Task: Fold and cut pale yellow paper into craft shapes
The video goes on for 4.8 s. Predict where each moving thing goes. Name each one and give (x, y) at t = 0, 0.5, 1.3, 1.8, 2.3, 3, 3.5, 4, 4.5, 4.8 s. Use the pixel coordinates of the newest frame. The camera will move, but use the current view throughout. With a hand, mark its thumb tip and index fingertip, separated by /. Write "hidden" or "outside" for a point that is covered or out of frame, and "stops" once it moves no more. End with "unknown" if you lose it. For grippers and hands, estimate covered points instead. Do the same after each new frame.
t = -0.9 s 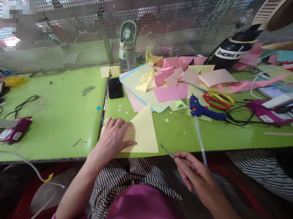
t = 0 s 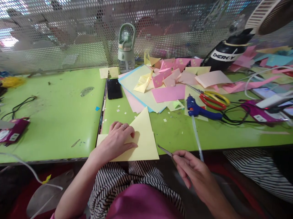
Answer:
pale yellow triangular folded paper: (142, 137) (142, 139) (142, 126) (142, 124) (143, 122) (144, 128) (146, 129) (146, 138) (146, 136) (146, 133)
curved metal tweezers: (168, 153) (167, 158) (162, 156) (164, 154) (161, 155) (169, 153) (163, 152) (159, 154) (153, 148) (153, 149)
left hand: (135, 143)/(133, 136) (134, 134)/(133, 135) (140, 145)/(152, 142) (141, 146)/(152, 142) (140, 145)/(151, 140) (144, 144)/(147, 137) (143, 141)/(150, 134) (142, 139)/(151, 134) (140, 133)/(148, 132) (134, 136)/(144, 136)
right hand: (173, 152)/(172, 158) (173, 155)/(172, 163) (168, 156)/(167, 166) (169, 156)/(174, 172) (167, 157)/(173, 172) (178, 153)/(179, 168) (171, 153)/(177, 170) (164, 153)/(172, 171) (158, 149)/(163, 164) (158, 150)/(162, 165)

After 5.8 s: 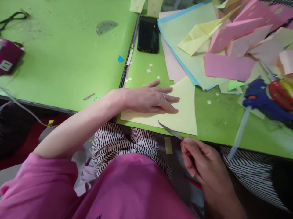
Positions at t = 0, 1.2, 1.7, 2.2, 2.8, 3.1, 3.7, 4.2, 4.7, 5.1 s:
pale yellow triangular folded paper: (183, 111) (183, 111) (182, 112) (179, 112) (179, 116) (176, 115) stops
curved metal tweezers: (173, 133) (166, 128) (160, 131) (157, 130) (163, 129) (159, 132) (159, 136) (150, 134) (141, 133) (135, 134)
left hand: (164, 112)/(176, 115) (166, 107)/(167, 117) (164, 107)/(168, 116) (150, 103)/(160, 109) (145, 113)/(151, 119) (152, 116)/(153, 121) (151, 116)/(158, 120) stops
right hand: (182, 138)/(182, 154) (176, 138)/(175, 153) (168, 136)/(169, 153) (165, 134)/(165, 151) (177, 137)/(178, 153) (170, 136)/(176, 156) (170, 138)/(176, 157) (162, 138)/(170, 156) (153, 136)/(162, 154) (146, 139)/(157, 157)

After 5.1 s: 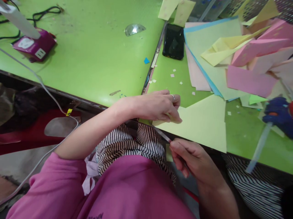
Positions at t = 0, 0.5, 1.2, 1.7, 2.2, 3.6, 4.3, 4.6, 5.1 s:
pale yellow triangular folded paper: (202, 123) (210, 125) (215, 128) (214, 126) (209, 130) (235, 124) (263, 103) (240, 107) (219, 86)
pale yellow rectangular paper strip: hidden hidden (185, 120) (240, 156) hidden outside stops
curved metal tweezers: (163, 136) outside (289, 99) (281, 91) stops
left hand: (173, 119)/(180, 124) (174, 132)/(186, 108) (178, 126)/(179, 123) (165, 133)/(184, 112) (168, 134)/(178, 130) (252, 74)/(229, 86) (186, 47)/(174, 56) (231, 75)/(212, 69) (209, 61)/(187, 74)
right hand: (168, 143)/(176, 162) outside/(282, 137) (257, 96)/(260, 101) (259, 151)/(235, 145) unknown

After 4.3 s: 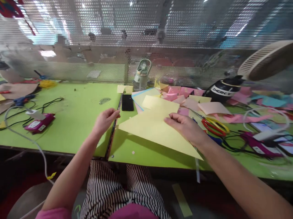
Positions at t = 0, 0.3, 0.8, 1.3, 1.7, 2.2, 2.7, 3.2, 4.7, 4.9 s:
pale yellow triangular folded paper: (156, 130) (147, 135) (139, 126) (143, 122) (144, 120) (172, 118) (159, 124) (146, 129) (147, 141) (146, 142)
left hand: (120, 112)/(119, 114) (135, 122)/(135, 118) (128, 117)/(127, 122) (131, 115)/(130, 119) (131, 113)/(130, 116) (141, 142)/(130, 125) (170, 189)/(162, 153) (130, 125)/(132, 129) (163, 170)/(164, 159) (160, 169)/(164, 162)
right hand: (162, 120)/(165, 123) (154, 123)/(155, 125) (171, 134)/(176, 139) (175, 120)/(170, 126) (177, 125)/(176, 123) (194, 138)/(196, 139) unknown

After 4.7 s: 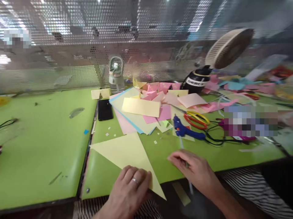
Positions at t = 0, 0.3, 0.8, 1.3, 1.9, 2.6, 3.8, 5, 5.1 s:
pale yellow triangular folded paper: (129, 153) (128, 156) (130, 161) (152, 166) (152, 156) (146, 149) (152, 164) (120, 140) (122, 145)
left hand: (151, 188)/(150, 173) (145, 192)/(150, 179) (131, 193)/(144, 180) (107, 162)/(110, 163) (100, 154)/(97, 137) (137, 180)/(132, 145) (136, 204)/(140, 152) (133, 173)/(125, 148) (129, 175)/(129, 154)
right hand: (168, 158)/(171, 162) (162, 203)/(148, 172) (153, 184)/(138, 182) (170, 152)/(168, 155) (165, 145)/(163, 141) (144, 125)/(145, 126) unknown

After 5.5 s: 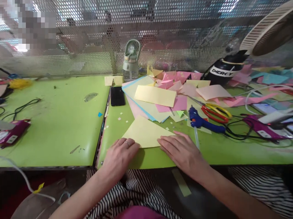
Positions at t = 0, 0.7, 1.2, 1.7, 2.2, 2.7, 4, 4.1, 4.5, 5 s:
pale yellow triangular folded paper: (146, 133) (144, 133) (143, 133) (142, 133) (142, 134) (141, 134) (140, 130) (140, 130) (142, 131) (142, 133)
left hand: (133, 150)/(137, 147) (126, 147)/(129, 146) (139, 149)/(140, 150) (136, 145)/(131, 147) (130, 144)/(125, 147) (121, 143)/(114, 146) (161, 176)/(147, 140) (160, 177)/(146, 140) (157, 177)/(146, 142) (157, 178)/(148, 145)
right hand: (164, 145)/(158, 143) (156, 144)/(155, 146) (153, 147)/(151, 149) (154, 144)/(156, 148) (155, 142)/(162, 146) stops

